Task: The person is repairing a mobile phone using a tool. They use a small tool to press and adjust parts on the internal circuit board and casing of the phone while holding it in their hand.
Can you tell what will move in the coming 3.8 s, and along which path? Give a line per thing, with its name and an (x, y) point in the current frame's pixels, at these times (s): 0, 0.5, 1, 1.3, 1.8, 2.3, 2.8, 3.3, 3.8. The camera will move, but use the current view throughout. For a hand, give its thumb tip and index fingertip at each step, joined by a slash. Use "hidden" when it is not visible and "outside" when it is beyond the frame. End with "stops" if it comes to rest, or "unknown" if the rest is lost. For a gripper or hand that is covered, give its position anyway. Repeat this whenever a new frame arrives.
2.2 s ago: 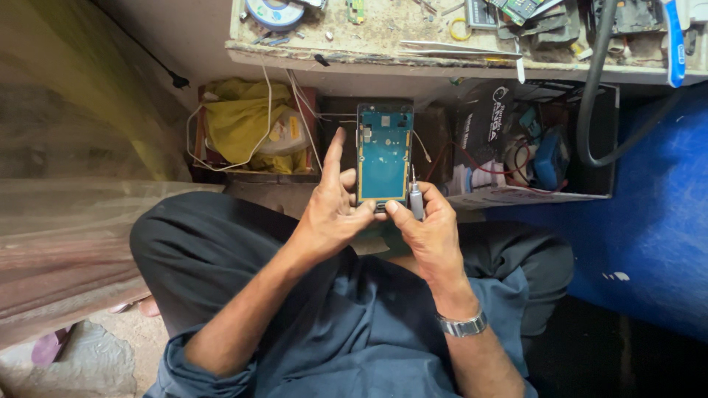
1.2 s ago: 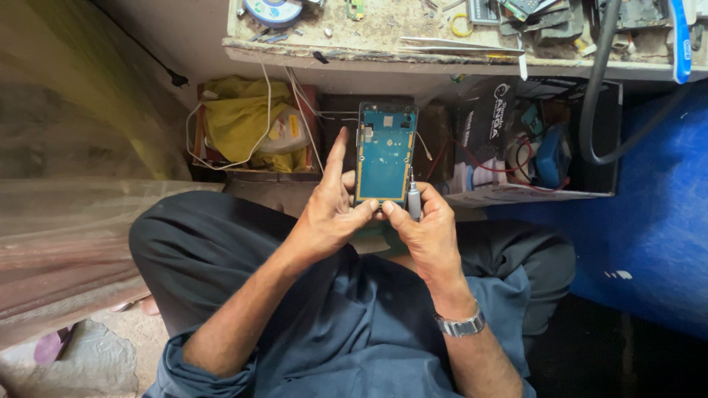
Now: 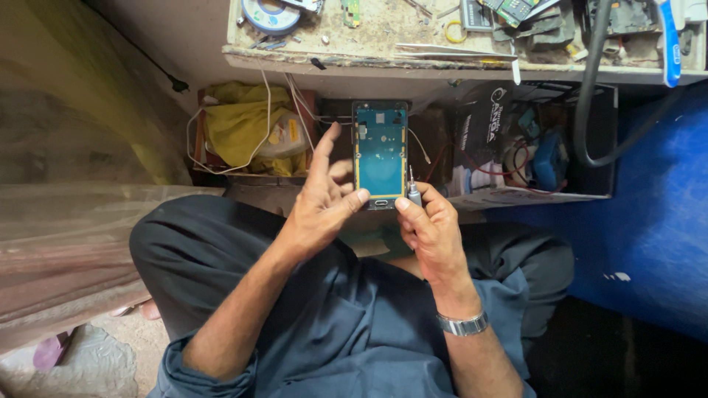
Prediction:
opened phone with teal circuit board: (381, 155) (374, 168) (385, 175) (385, 175) (367, 154) (370, 154) (372, 162) (377, 167) (377, 167)
small silver screwdriver: (414, 192) (443, 188) (421, 190) (420, 189) (427, 204) (420, 206) (419, 215) (399, 211) (397, 206)
small black strip: hidden (369, 170) (380, 184) (383, 184) hidden hidden hidden hidden hidden
left hand: (364, 194)/(335, 127) (366, 197)/(361, 175) (372, 206)/(371, 190) (373, 204)/(373, 186) (367, 187)/(366, 151) (370, 196)/(369, 146) (369, 195)/(374, 151) (365, 192)/(377, 164) (366, 191)/(377, 161)
right hand: (400, 201)/(397, 193) (427, 186)/(421, 189) (389, 189)/(387, 186) (390, 188)/(391, 191) (405, 206)/(407, 204) (393, 207)/(392, 207) (393, 209)/(397, 201) (390, 226)/(388, 216) (386, 219)/(387, 205)

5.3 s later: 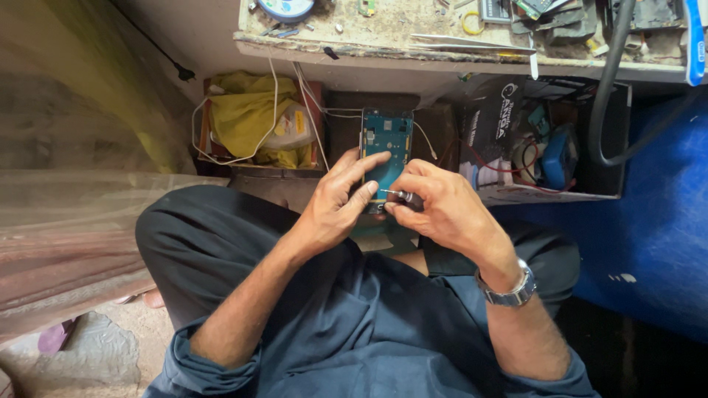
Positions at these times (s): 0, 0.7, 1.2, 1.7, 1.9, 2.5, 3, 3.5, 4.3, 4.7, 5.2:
opened phone with teal circuit board: (386, 161) (386, 160) (387, 161) (386, 161) (385, 162) (384, 160) (383, 160) (379, 152) (381, 148) (373, 145) (381, 148)
small silver screwdriver: (407, 197) (405, 196) (410, 196) (407, 196) (407, 196) (412, 190) (430, 180) (513, 6) outside stops
long metal tweezers: (473, 44) (473, 44) (473, 44) (473, 44) (473, 44) (473, 44) (473, 44) (473, 44) (519, 10) (440, 185) (447, 206)
small black strip: hidden hidden hidden hidden hidden (384, 203) (383, 205) (382, 199) (380, 195) (375, 191) (381, 194)
left hand: (374, 185)/(386, 155) (373, 185)/(384, 154) (373, 184)/(385, 154) (374, 185)/(385, 155) (374, 185)/(385, 154) (373, 185)/(384, 152) (372, 184)/(383, 154) (371, 177)/(385, 150) (368, 175)/(385, 156) (367, 171)/(382, 155) (373, 177)/(385, 147)
right hand: (391, 210)/(398, 197) (392, 209)/(397, 198) (392, 210)/(396, 199) (394, 210)/(399, 196) (392, 209)/(398, 195) (391, 209)/(399, 193) (421, 198)/(418, 157) (486, 40)/(502, 8) (479, 22)/(493, 20) (451, 183)/(437, 153) (426, 209)/(416, 197)

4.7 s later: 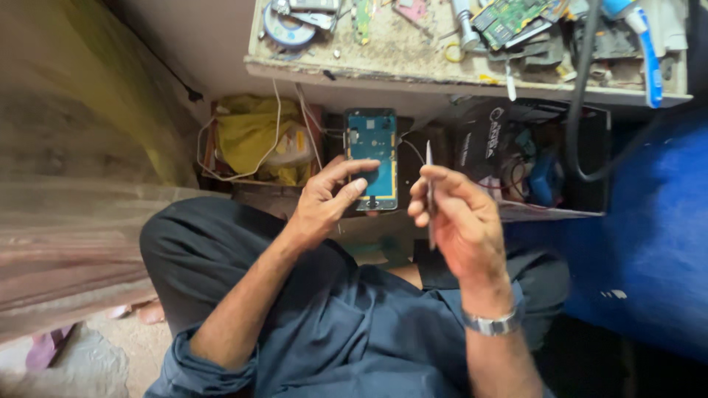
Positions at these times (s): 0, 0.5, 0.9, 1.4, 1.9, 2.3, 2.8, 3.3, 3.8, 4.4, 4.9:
long metal tweezers: (430, 195) (437, 215) (435, 212) (431, 214) (431, 215) (435, 212) (431, 210) (431, 210) (432, 209) stops
left hand: (365, 183)/(379, 168) (370, 188)/(381, 162) (374, 190)/(386, 173) (373, 190)/(384, 169) (372, 188)/(383, 166) (373, 189)/(385, 169) (374, 193)/(386, 170) (375, 194)/(388, 171) (381, 212)/(388, 168) stops
right hand: (439, 193)/(427, 167) (418, 217)/(409, 207) (411, 216)/(411, 207) (408, 216)/(409, 207) (408, 218)/(406, 208) (412, 213)/(410, 206) (407, 213)/(407, 204) (407, 212)/(408, 204) (407, 212)/(408, 203) (407, 211)/(408, 201) (415, 207)/(413, 200)

